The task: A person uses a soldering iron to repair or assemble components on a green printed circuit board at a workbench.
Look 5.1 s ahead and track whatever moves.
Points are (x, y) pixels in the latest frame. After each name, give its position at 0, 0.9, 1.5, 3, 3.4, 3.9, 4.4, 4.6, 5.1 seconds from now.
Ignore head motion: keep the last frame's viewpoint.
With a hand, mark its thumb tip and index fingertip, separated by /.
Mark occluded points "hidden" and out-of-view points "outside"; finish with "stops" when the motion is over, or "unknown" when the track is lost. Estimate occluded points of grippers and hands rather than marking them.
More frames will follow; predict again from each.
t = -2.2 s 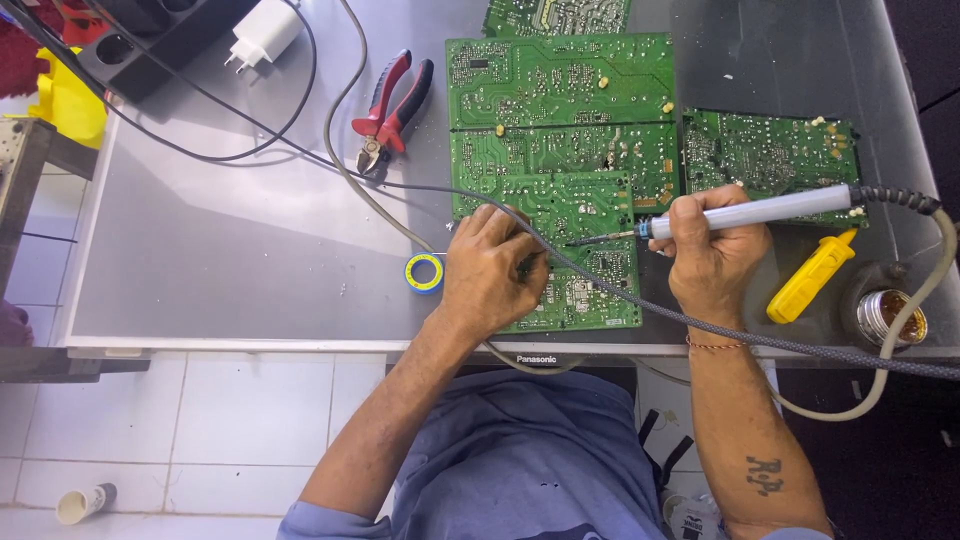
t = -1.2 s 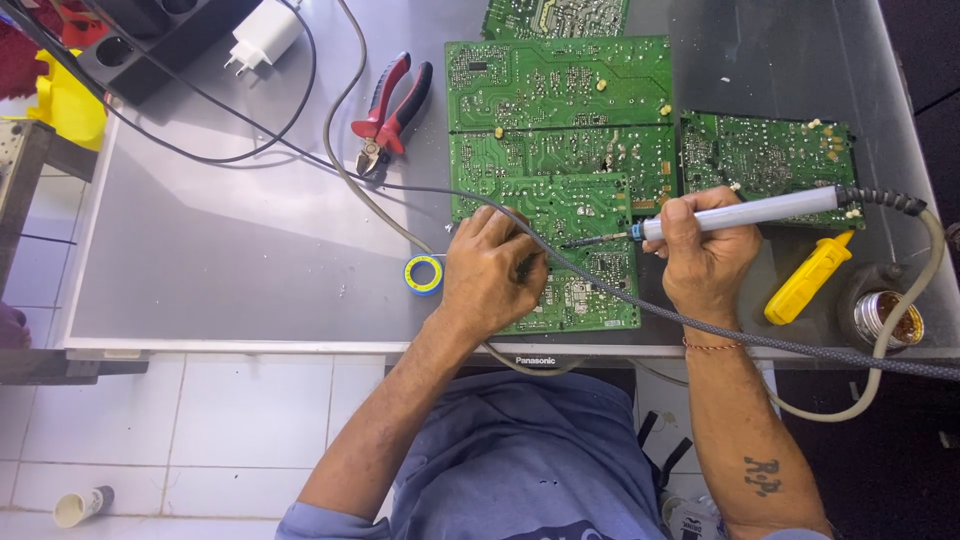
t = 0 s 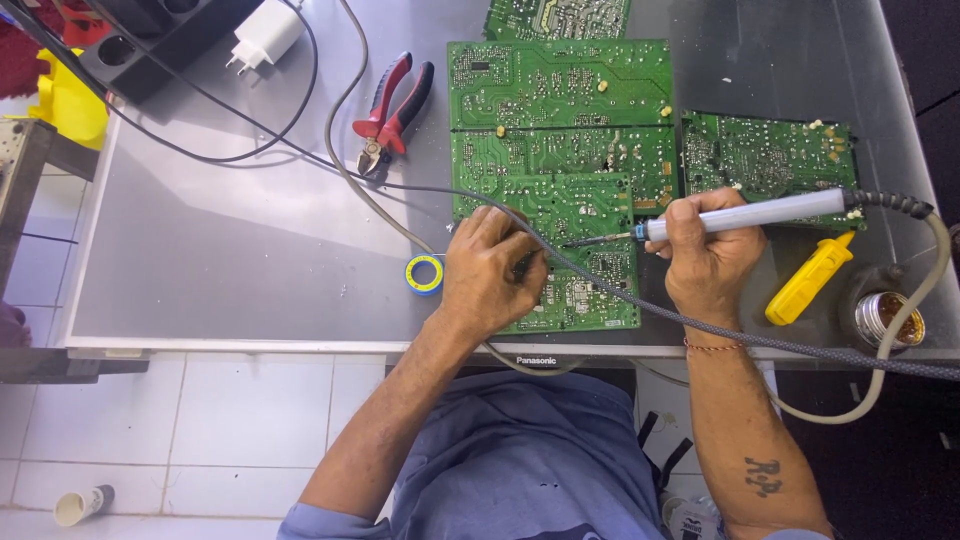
grey soldering iron: (738, 216) (746, 215) (729, 204) (718, 211) stops
blue and yellow solder wire spool: (425, 273) (412, 278) (404, 258) stops
left hand: (539, 253)/(538, 254) (505, 223)/(501, 222) (520, 232)/(521, 228) (523, 242)/(524, 238) stops
right hand: (679, 199)/(674, 219) (691, 201)/(683, 219) (672, 191)/(666, 211) (658, 197)/(656, 214) stops

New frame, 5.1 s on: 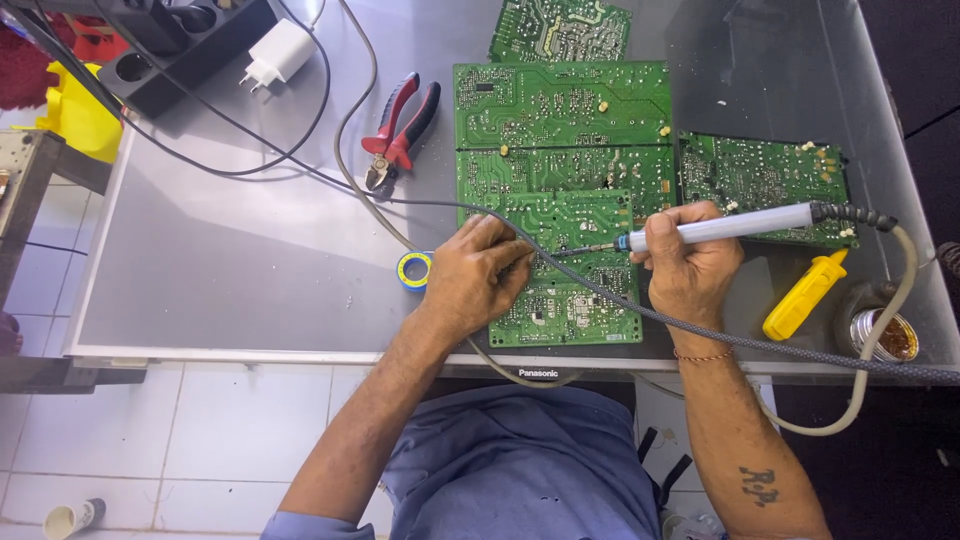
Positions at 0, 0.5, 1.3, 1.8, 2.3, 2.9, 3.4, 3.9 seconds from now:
grey soldering iron: (714, 228) (718, 228) (745, 228) (728, 203) (701, 207) (689, 209) stops
blue and yellow solder wire spool: (415, 270) (416, 270) (411, 274) (399, 275) stops
left hand: (529, 258)/(531, 255) (526, 256)/(529, 252) (510, 232)/(512, 230) (502, 244)/(502, 240) (503, 248)/(506, 245) (495, 246)/(497, 247) stops
right hand: (658, 213)/(653, 232) (663, 214)/(658, 231) (696, 210)/(681, 228) (672, 191)/(671, 207) (648, 194)/(650, 212) (635, 198)/(641, 212) stops

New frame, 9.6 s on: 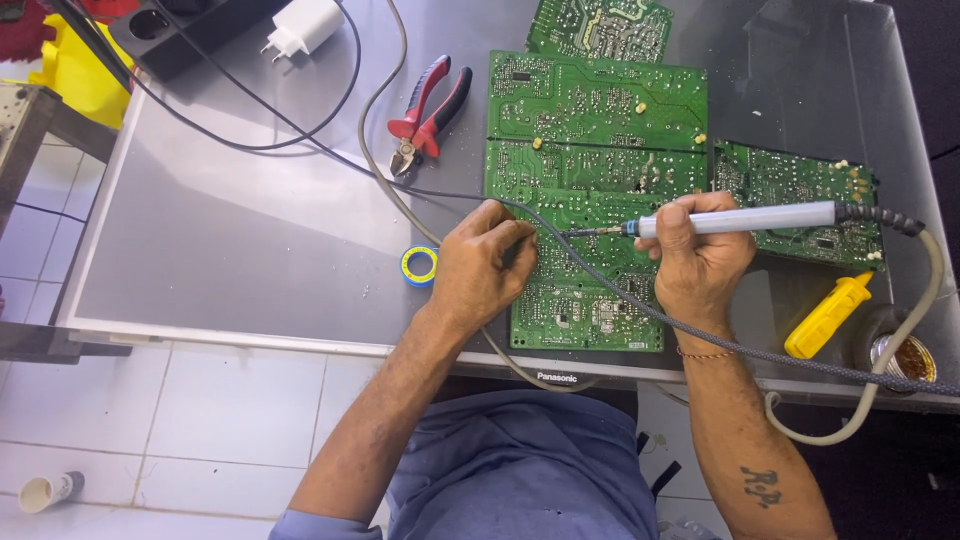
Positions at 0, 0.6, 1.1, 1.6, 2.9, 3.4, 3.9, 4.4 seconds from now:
right hand: (673, 206)/(668, 217) (677, 205)/(670, 220) (672, 203)/(666, 219) (673, 204)/(668, 219) (677, 206)/(670, 220) (679, 206)/(671, 221) (678, 205)/(669, 221) (692, 209)/(685, 220)

